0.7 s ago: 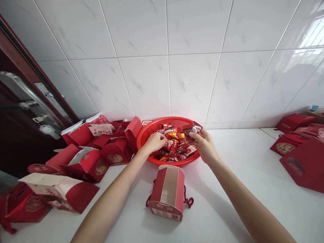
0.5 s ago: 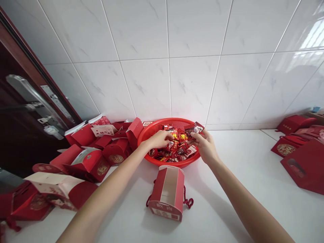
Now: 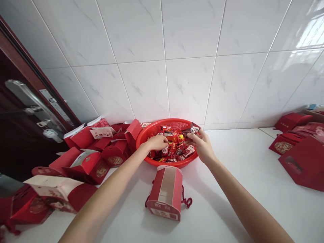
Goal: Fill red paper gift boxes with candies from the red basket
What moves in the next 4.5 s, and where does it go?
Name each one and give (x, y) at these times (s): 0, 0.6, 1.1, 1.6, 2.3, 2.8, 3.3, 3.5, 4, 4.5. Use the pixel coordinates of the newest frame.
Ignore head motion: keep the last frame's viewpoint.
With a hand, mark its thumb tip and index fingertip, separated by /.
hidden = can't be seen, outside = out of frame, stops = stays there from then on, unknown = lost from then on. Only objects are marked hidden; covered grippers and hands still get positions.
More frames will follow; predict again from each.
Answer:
bunch of dark red wrapped candies: (193, 130) (194, 130) (200, 128) (200, 127) (199, 124) (198, 124) (203, 124) stops
red and yellow candy packet: hidden hidden hidden hidden (179, 117) (182, 123) (190, 120) (190, 120) stops
left hand: (165, 145)/(168, 147) (166, 148)/(169, 138) (170, 146)/(171, 137) (183, 141)/(182, 140) (180, 120)/(179, 117) (181, 118)/(183, 123) (187, 154)/(193, 144) (193, 154)/(192, 140) (186, 151)/(188, 150) (180, 152)/(187, 149)
right hand: (187, 134)/(190, 131) (187, 133)/(191, 131) (196, 129)/(198, 128) (195, 129)/(197, 128) (195, 127)/(196, 127) (194, 127)/(193, 126) (199, 125)/(200, 125) (198, 126)/(199, 125) stops

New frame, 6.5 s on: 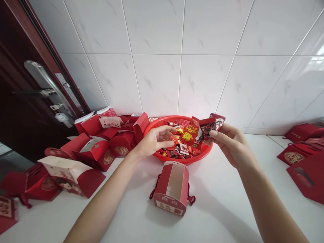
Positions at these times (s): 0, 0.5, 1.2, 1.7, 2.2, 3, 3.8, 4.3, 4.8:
red gift box with cord handle: (172, 188) (172, 188) (164, 188) (164, 193) (174, 202) (172, 209) (176, 208) stops
bunch of dark red wrapped candies: (210, 127) (206, 137) (187, 143) (177, 152) (177, 178) (175, 192) (180, 195) (179, 198) (177, 200)
red and yellow candy packet: (189, 133) (184, 150) (165, 146) (162, 163) (170, 189) (170, 200) (170, 207) (170, 208) (170, 210)
small red wrapped candy: (173, 140) (167, 152) (158, 174) (145, 172) (147, 193) hidden hidden hidden hidden
left hand: (176, 144)/(177, 133) (166, 165)/(165, 177) (160, 182)/(159, 180) (152, 177)/(158, 180) (165, 214)/(165, 182) (170, 226)/(164, 194) (172, 227)/(168, 191) (172, 227)/(168, 191) (172, 228)/(171, 184)
right hand: (210, 131)/(205, 128) (204, 147)/(200, 140) (181, 151)/(179, 142) (176, 165)/(173, 157) (183, 193)/(180, 191) (181, 205)/(186, 206) (189, 204)/(186, 201) unknown

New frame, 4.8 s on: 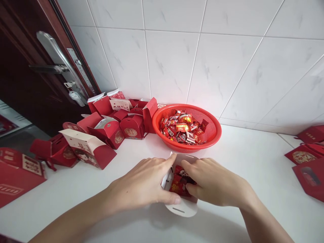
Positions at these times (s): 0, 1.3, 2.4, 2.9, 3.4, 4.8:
red gift box with cord handle: (181, 187) (184, 198) (183, 203) (183, 205) (183, 205) (183, 202)
bunch of dark red wrapped candies: (183, 180) (181, 193) (181, 191) (176, 205) hidden (175, 199)
left hand: (178, 200)/(178, 165) (183, 212)/(180, 165) (181, 214)/(179, 178) (180, 215)/(181, 171) (179, 214)/(179, 172) (179, 215)/(177, 170)
right hand: (192, 181)/(190, 181) (191, 184)/(187, 189) (181, 194)/(176, 183) (191, 203)/(189, 214) unknown

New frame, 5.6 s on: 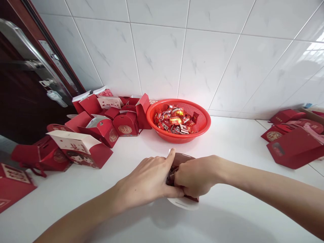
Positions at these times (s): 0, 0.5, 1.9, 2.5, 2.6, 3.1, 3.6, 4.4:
red gift box with cord handle: (183, 184) (183, 179) (189, 175) (181, 170) (180, 170) (180, 171) (181, 170) (177, 166)
bunch of dark red wrapped candies: (173, 177) (187, 170) (187, 170) (187, 170) (187, 170) (187, 170) hidden hidden
left hand: (186, 194)/(178, 158) (183, 183)/(176, 149) (181, 172)/(194, 146) (181, 168)/(172, 174) (180, 159)/(175, 170) (179, 188)/(192, 142) (186, 194)/(199, 148) (181, 164)/(183, 146)
right hand: (191, 193)/(198, 197) (205, 188)/(203, 197) (193, 188)/(195, 151) (195, 170)/(192, 154) (196, 169)/(190, 153) (186, 175)/(185, 149) (189, 169)/(186, 152) (190, 172)/(192, 152)

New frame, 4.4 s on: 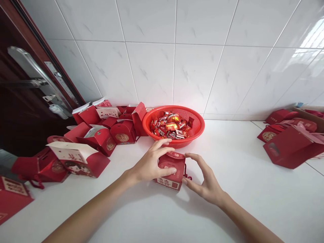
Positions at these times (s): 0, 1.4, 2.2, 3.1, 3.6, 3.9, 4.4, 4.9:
red gift box with cord handle: (171, 171) (175, 170) (182, 169) (200, 169) (246, 139) (265, 137) (261, 134) (261, 134)
left hand: (174, 170)/(177, 151) (179, 167)/(175, 158) (181, 160)/(172, 146) (207, 156)/(207, 136) outside/(207, 242) outside outside outside
right hand: (183, 177)/(185, 156) (188, 170)/(191, 171) (212, 152)/(210, 147) (203, 150)/(198, 144) (257, 124)/(253, 122) (275, 127)/(270, 124) (246, 142)/(240, 138) (244, 139)/(241, 135)

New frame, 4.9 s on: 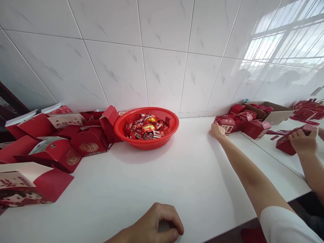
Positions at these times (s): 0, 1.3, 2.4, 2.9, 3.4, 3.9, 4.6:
red gift box with white interior: outside outside hidden (148, 172) (148, 174) (146, 173) (148, 170)

